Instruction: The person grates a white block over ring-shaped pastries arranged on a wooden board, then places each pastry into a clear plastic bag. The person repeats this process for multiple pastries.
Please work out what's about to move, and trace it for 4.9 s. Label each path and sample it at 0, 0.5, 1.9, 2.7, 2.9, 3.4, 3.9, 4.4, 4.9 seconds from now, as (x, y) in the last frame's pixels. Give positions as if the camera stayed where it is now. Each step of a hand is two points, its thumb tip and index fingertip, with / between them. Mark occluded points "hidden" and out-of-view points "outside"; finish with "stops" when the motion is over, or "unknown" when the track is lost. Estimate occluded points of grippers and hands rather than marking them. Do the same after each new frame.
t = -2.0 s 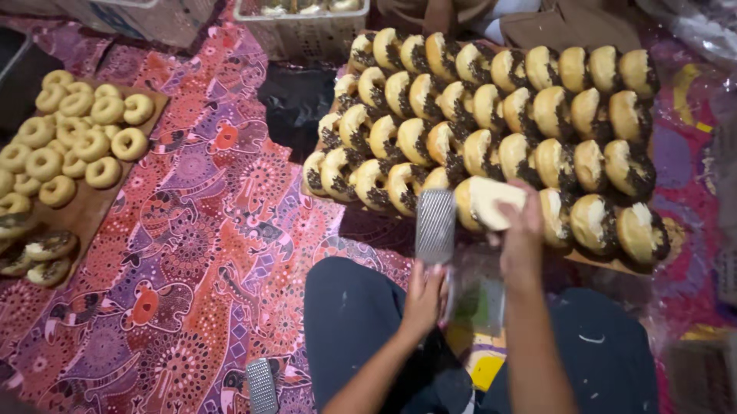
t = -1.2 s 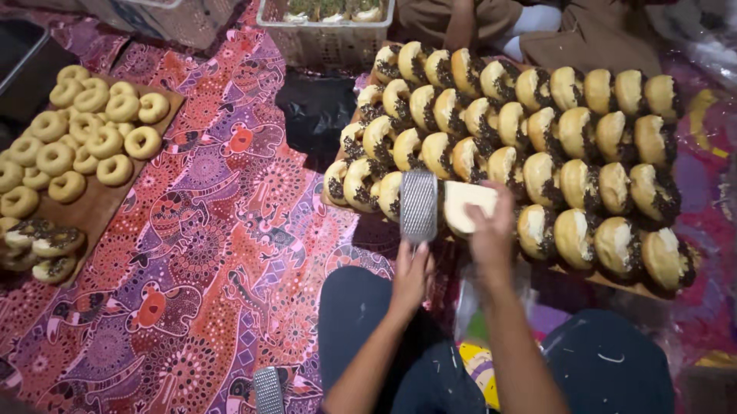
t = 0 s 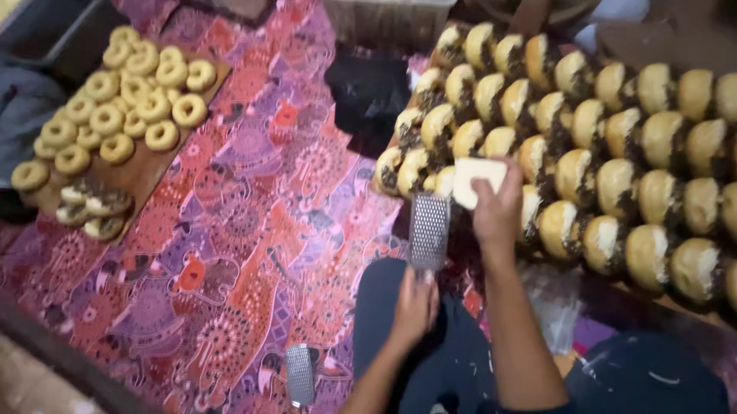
flat metal hand grater: (428, 231) (411, 223) (430, 279) (462, 270) (562, 256) (683, 220) (629, 269) (652, 233) (529, 263)
white block of cheese: (479, 182) (415, 166) (592, 318) (591, 349) (671, 360) (716, 205) outside (680, 195) (684, 296)
left hand: (431, 272)/(432, 271) (415, 260)/(416, 253) (411, 319)/(419, 303) (440, 315)/(451, 301) (541, 304)/(540, 304) (688, 261)/(690, 255) (627, 319)/(627, 314) (653, 275)/(651, 275) (517, 313)/(520, 286)
right hand: (472, 179)/(487, 156) (416, 159)/(430, 140) (606, 313)/(587, 295) (608, 353)/(582, 337) (697, 364)/(670, 340) (714, 208)/outside outside (682, 196)/(713, 172) (685, 288)/(693, 261)

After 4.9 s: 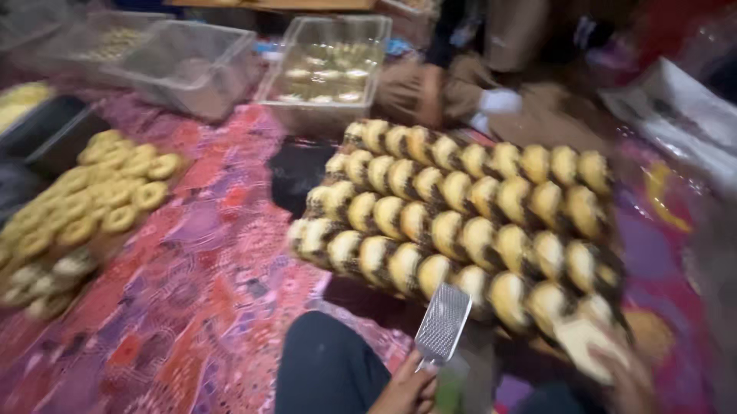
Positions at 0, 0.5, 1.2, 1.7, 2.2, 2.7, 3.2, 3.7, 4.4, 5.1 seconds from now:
flat metal hand grater: (443, 322) (401, 354) (400, 361) (403, 363) (401, 368) (390, 370) (395, 406) (523, 254) (487, 271) (450, 256)
white block of cheese: (590, 346) (566, 43) (536, 181) (531, 356) (529, 378) (574, 374) (641, 368) (548, 254) (538, 253) (493, 240)
left hand: (435, 373)/(438, 346) (367, 381)/(383, 365) (368, 387)/(374, 382) (368, 389)/(372, 384) (364, 397)/(372, 390) (356, 397)/(373, 388) outside (532, 288)/(534, 285) (486, 320)/(485, 318) (452, 302)/(450, 300)
right hand: (586, 338)/(591, 311) (544, 47)/outside (533, 198)/(532, 155) (526, 314)/(508, 301) (534, 356)/(511, 341) (540, 126)/(547, 66) (670, 367)/(632, 331) (550, 257)/(568, 233) (541, 250)/(554, 224) (493, 238)/(506, 218)

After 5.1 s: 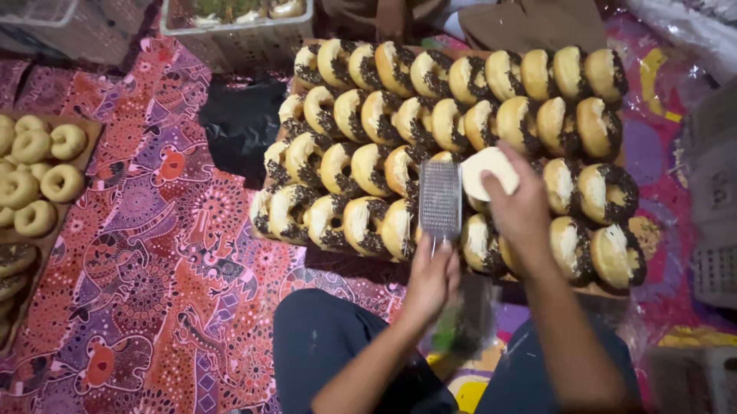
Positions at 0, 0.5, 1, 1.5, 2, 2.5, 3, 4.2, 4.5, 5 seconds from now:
flat metal hand grater: (440, 199) (452, 256) (399, 188) (375, 156) (352, 245) (296, 264) (338, 169) (256, 169) (271, 161) (219, 285)
white block of cheese: (489, 174) (469, 169) (411, 154) (389, 143) (414, 146) (487, 180) (351, 148) (300, 117) (292, 121) (304, 116)
left hand: (449, 249)/(447, 247) (454, 312)/(453, 306) (412, 226)/(411, 225) (386, 189)/(386, 191) (359, 298)/(358, 275) (303, 316)/(309, 292) (350, 197)/(346, 202) (264, 201)/(269, 205) (282, 184)/(281, 180) (217, 330)/(221, 338)
right hand: (490, 172)/(502, 145) (468, 166)/(478, 141) (412, 149)/(421, 131) (391, 138)/(398, 115) (412, 139)/(415, 117) (492, 184)/(488, 153) (346, 143)/(357, 121) (300, 111)/(310, 93) (281, 132)/(292, 130) (302, 113)/(306, 90)

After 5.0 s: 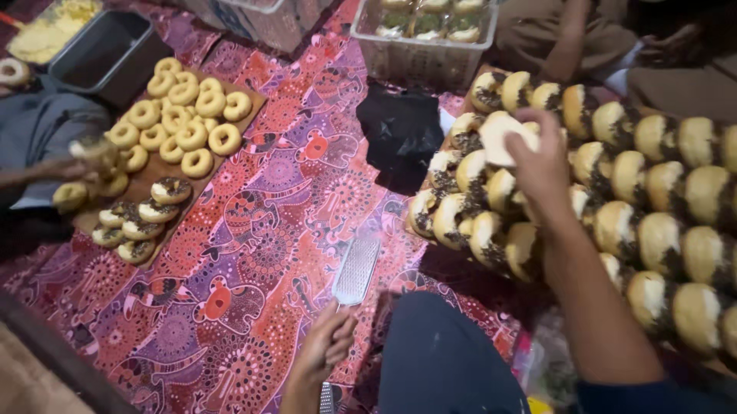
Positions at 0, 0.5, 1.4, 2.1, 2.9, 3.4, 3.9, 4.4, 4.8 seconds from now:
flat metal hand grater: (357, 268) (508, 349) (591, 367) outside (726, 203) (700, 259) (672, 235) (631, 197) (619, 196)
white block of cheese: (509, 139) outside outside outside outside outside (688, 194) (652, 187) (664, 180)
left hand: (348, 308)/(348, 316) (484, 396)/(497, 374) outside outside (726, 239)/(726, 244) (697, 298)/(698, 296) (671, 269)/(667, 273) (637, 231)/(634, 234) (618, 234)/(617, 236)
right hand: (511, 137)/(518, 117) outside outside outside outside outside (703, 183)/(703, 176) (661, 174)/(660, 169) (672, 172)/(670, 161)

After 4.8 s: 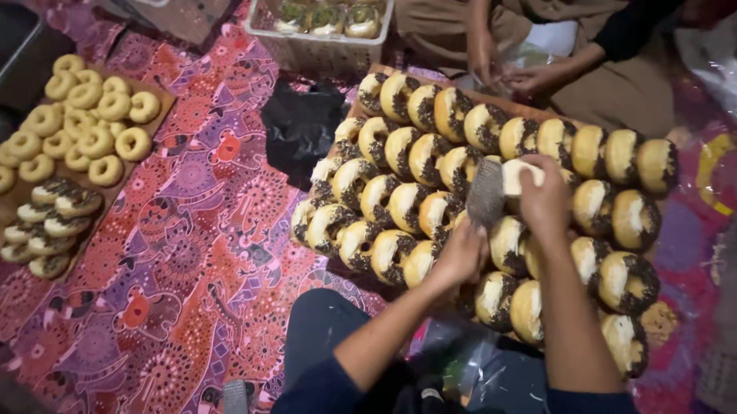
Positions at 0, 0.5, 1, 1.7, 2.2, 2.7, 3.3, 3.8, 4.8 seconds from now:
flat metal hand grater: (486, 193) (446, 226) (451, 162) (422, 158) (404, 141) (377, 154) (345, 158) (330, 163) (425, 343)
white block of cheese: (522, 177) (537, 171) (463, 168) (434, 152) (415, 145) (401, 130) (374, 119) (349, 131) (658, 404)
left hand: (484, 230)/(485, 230) (434, 273)/(440, 255) (455, 194)/(456, 192) (428, 189)/(431, 186) (406, 174)/(406, 171) (378, 187)/(387, 182) (345, 189)/(345, 190) (323, 192)/(322, 192) (394, 396)/(410, 367)
right hand: (526, 170)/(528, 159) (539, 162)/(535, 154) (464, 158)/(467, 152) (436, 137)/(438, 137) (419, 128)/(422, 128) (401, 114)/(405, 112) (367, 97)/(375, 100) (351, 101)/(361, 92) (650, 404)/(676, 387)

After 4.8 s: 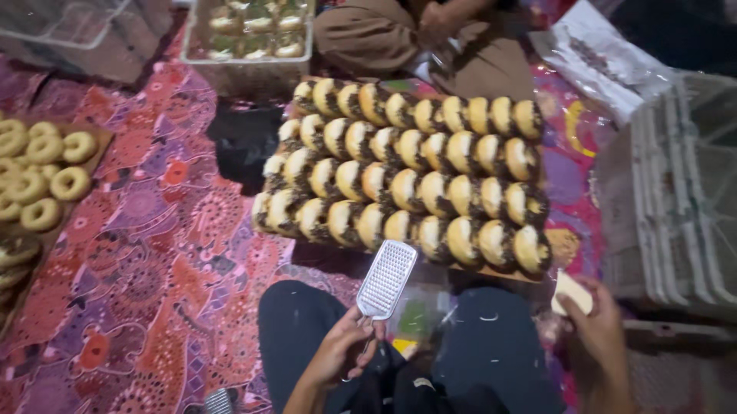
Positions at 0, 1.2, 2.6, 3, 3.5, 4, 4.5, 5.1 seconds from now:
flat metal hand grater: (387, 279) (511, 126) (468, 148) (464, 132) (449, 119) (448, 157) (419, 119) (391, 113)
white block of cheese: (571, 294) (521, 126) (512, 116) (470, 122) (464, 113) (462, 111) (425, 122) (400, 115)
left hand: (369, 327)/(379, 305) (519, 145)/(513, 144) (469, 178)/(472, 178) (469, 157)/(469, 153) (452, 145)/(452, 144) (446, 181)/(451, 175) (429, 143)/(429, 141) (401, 135)/(399, 136)
right hand: (565, 296)/(580, 278) (527, 111)/(529, 112) (514, 104)/(515, 105) (473, 108)/(477, 110) (465, 98)/(471, 102) (459, 98)/(463, 103) (428, 107)/(432, 109) (402, 98)/(407, 100)

